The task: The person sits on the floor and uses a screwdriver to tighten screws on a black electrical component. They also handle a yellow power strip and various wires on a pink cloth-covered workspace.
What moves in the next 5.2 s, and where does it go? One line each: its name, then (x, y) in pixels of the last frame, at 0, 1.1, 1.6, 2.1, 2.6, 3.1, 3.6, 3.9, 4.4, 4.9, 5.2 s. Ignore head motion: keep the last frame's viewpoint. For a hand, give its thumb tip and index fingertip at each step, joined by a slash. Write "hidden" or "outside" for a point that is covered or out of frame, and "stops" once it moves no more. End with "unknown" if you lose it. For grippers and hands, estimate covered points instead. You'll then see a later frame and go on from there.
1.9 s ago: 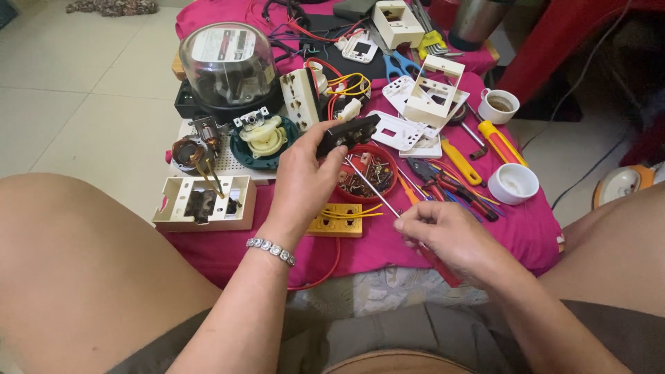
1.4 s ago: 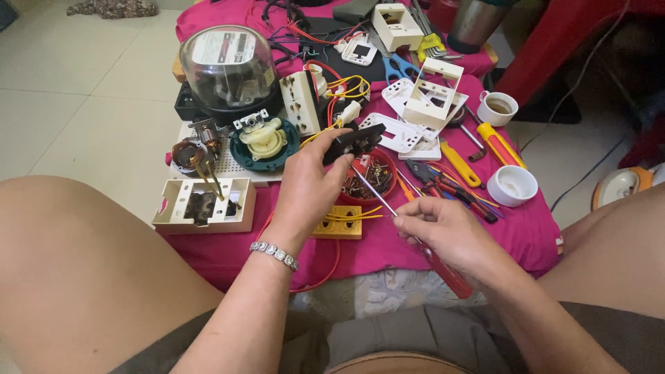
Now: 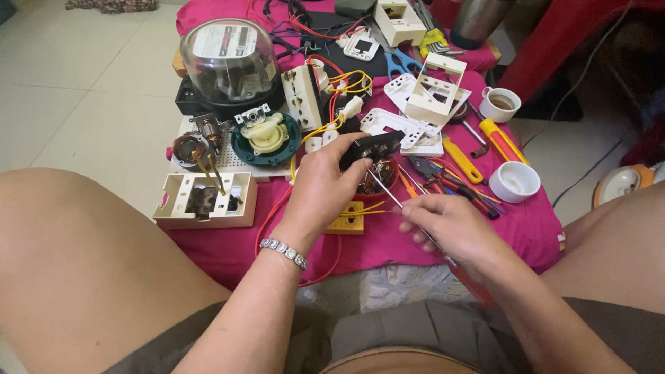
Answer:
black socket block: (372, 149) (377, 156) (382, 159) (382, 161) (382, 162) (381, 161) (353, 142) (333, 133) (333, 141) (337, 129) (346, 133)
long red-handled screwdriver: (428, 235) (429, 232) (430, 229) (429, 227) (429, 228) (428, 225) (442, 210) (425, 189) (421, 176) (410, 200) (413, 200)
left hand: (368, 165)/(365, 135) (373, 169)/(371, 142) (376, 174)/(375, 149) (378, 174)/(377, 151) (381, 175)/(379, 150) (384, 174)/(381, 151) (356, 147)/(345, 130) (309, 120)/(311, 127) (303, 125)/(300, 133) (321, 131)/(314, 124) (331, 136)/(322, 122)
right hand: (407, 212)/(400, 211) (411, 209)/(404, 209) (405, 208)/(400, 210) (406, 209)/(406, 213) (402, 213)/(405, 208) (405, 200)/(399, 202) (379, 182)/(379, 174) (392, 166)/(393, 157) (409, 167)/(399, 148) (382, 183)/(371, 166) (385, 185)/(371, 169)

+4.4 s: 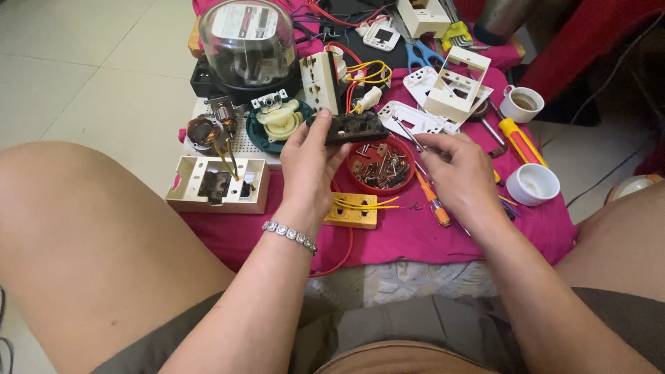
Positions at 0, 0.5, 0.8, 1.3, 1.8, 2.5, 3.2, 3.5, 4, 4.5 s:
black socket block: (352, 128) (358, 115) (366, 120) (373, 122) (379, 126) (393, 132) (398, 132) (399, 132) (404, 127) (396, 138)
long red-handled screwdriver: (439, 168) (428, 191) (432, 192) (434, 195) (436, 198) (430, 206) (437, 217) (438, 224) (444, 242) (484, 223)
left hand: (325, 109)/(318, 118) (343, 116)/(334, 109) (352, 122)/(343, 108) (361, 127)/(350, 110) (366, 132)/(356, 111) (384, 145)/(382, 114) (389, 146)/(389, 115) (391, 150)/(393, 118) (391, 142)/(391, 110) (396, 148)/(391, 121)
right hand: (428, 158)/(419, 139) (401, 173)/(390, 155) (404, 175)/(391, 158) (403, 176)/(393, 162) (407, 175)/(397, 164) (403, 182)/(402, 172) (403, 175)/(398, 175) (405, 173)/(398, 176) (404, 164)/(401, 173) (412, 178)/(403, 173)

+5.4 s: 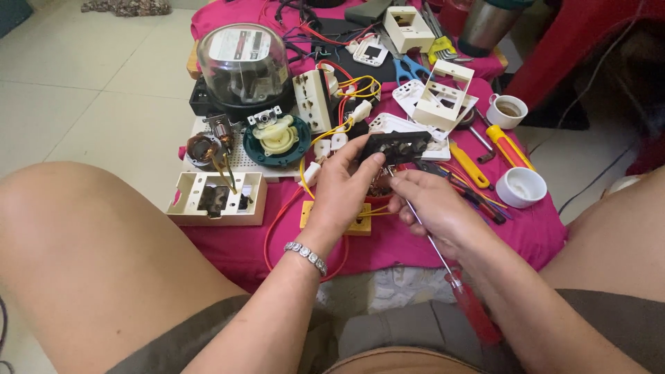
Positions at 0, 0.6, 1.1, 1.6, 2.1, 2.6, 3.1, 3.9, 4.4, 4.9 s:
black socket block: (397, 145) (397, 144) (400, 148) (371, 143) (359, 138) (350, 136) (368, 133) (307, 112) (317, 112) (350, 124)
long red-handled screwdriver: (439, 251) (439, 254) (440, 257) (443, 246) (445, 192) hidden hidden (450, 200) stops
yellow wire with white plug: (302, 173) (302, 173) (302, 173) (302, 173) (302, 173) (302, 173) (302, 173) (302, 173) (341, 209) (356, 194)
left hand: (378, 158)/(375, 136) (371, 152)/(369, 135) (376, 158)/(374, 138) (342, 140)/(343, 139) (337, 140)/(334, 143) (355, 144)/(331, 130) (379, 163)/(352, 132) (305, 126)/(287, 117) (314, 128)/(304, 120) (341, 140)/(337, 131)
right hand: (395, 178)/(389, 182) (397, 173)/(396, 179) (398, 174)/(392, 180) (404, 167)/(392, 170) (414, 161)/(403, 152) (397, 150)/(394, 143) (384, 156)/(387, 153) (422, 182)/(422, 192) (395, 202)/(394, 205) (391, 181)/(396, 172)

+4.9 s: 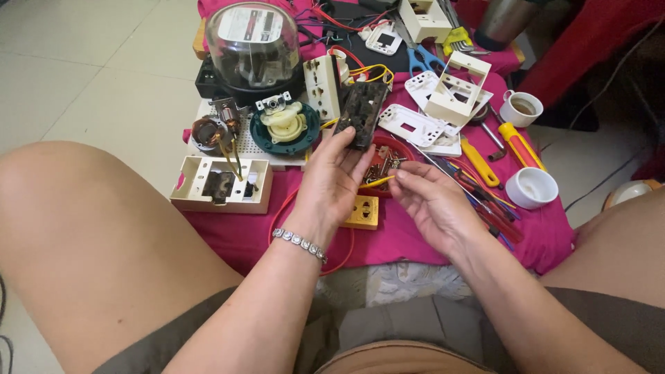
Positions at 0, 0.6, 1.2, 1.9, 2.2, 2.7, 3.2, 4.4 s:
black socket block: (361, 112) (386, 115) (399, 118) (408, 123) (412, 125) (409, 135) (397, 139) (399, 136)
yellow wire with white plug: (366, 185) (326, 153) (333, 155) (332, 156) (332, 157) (332, 158) (331, 158) (317, 155)
left hand: (351, 128)/(345, 119) (358, 135)/(363, 139) (374, 138)/(377, 133) (387, 142)/(387, 130) (390, 143)/(389, 131) (392, 150)/(389, 135) (394, 152)/(374, 133) (398, 159)/(381, 134)
right hand: (399, 173)/(404, 164) (406, 159)/(409, 142) (405, 158)/(406, 146) (405, 157)/(407, 146) (406, 157)/(407, 147) (407, 165)/(424, 137) (416, 159)/(424, 142) (423, 150)/(422, 145)

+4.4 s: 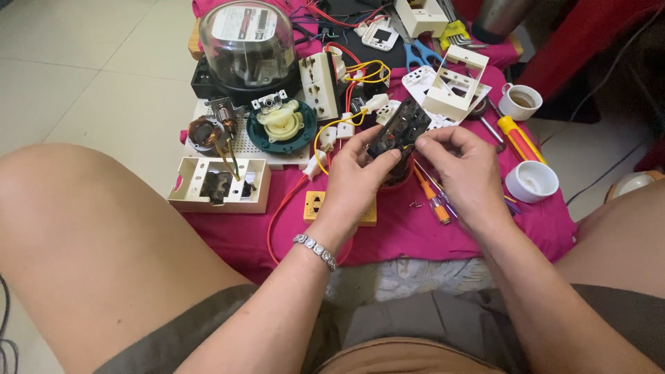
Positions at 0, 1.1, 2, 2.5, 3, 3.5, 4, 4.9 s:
black socket block: (399, 131) (403, 130) (400, 124) (417, 123) (412, 123) (395, 119) (416, 129) (404, 140)
left hand: (398, 154)/(381, 129) (397, 149)/(379, 126) (395, 148)/(377, 120) (413, 167)/(402, 115) (410, 164)/(401, 116) (389, 141)/(373, 120) (398, 150)/(391, 130) (393, 166)/(386, 137)
right hand: (423, 145)/(422, 140) (422, 141)/(424, 140) (412, 151)/(416, 149) (417, 151)/(422, 159) (418, 148)/(416, 157) (404, 160)/(398, 129) (428, 134)/(425, 139) (411, 152)/(409, 152)

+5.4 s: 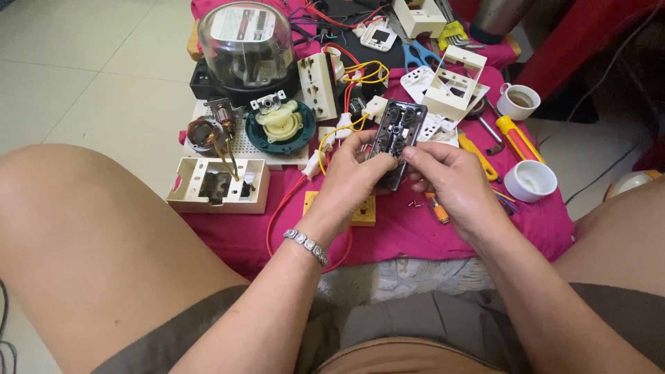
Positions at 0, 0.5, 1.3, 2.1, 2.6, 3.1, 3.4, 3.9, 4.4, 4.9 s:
black socket block: (396, 142) (362, 124) (335, 109) (318, 108) (312, 106) (314, 106) (318, 106) (321, 105) (328, 105) (331, 107)
long red-handled screwdriver: hidden hidden (463, 186) (460, 161) (422, 196) (431, 194) stops
yellow wire with white plug: (321, 155) (371, 174) (357, 168) (348, 164) stops
left hand: (391, 164)/(383, 138) (370, 146)/(355, 126) (344, 133)/(327, 112) (326, 133)/(314, 113) (320, 130)/(310, 115) (327, 132)/(316, 119) (331, 133)/(320, 119) (332, 130)/(317, 121) (338, 133)/(321, 117) (340, 134)/(323, 119)
right hand: (408, 151)/(404, 153) (432, 145)/(426, 139) (455, 189)/(458, 184) (457, 163)/(458, 159) (420, 221)/(408, 185) (424, 215)/(413, 184) (424, 216)/(412, 186) (427, 214)/(415, 187) (434, 191)/(414, 187) (441, 190)/(423, 192)

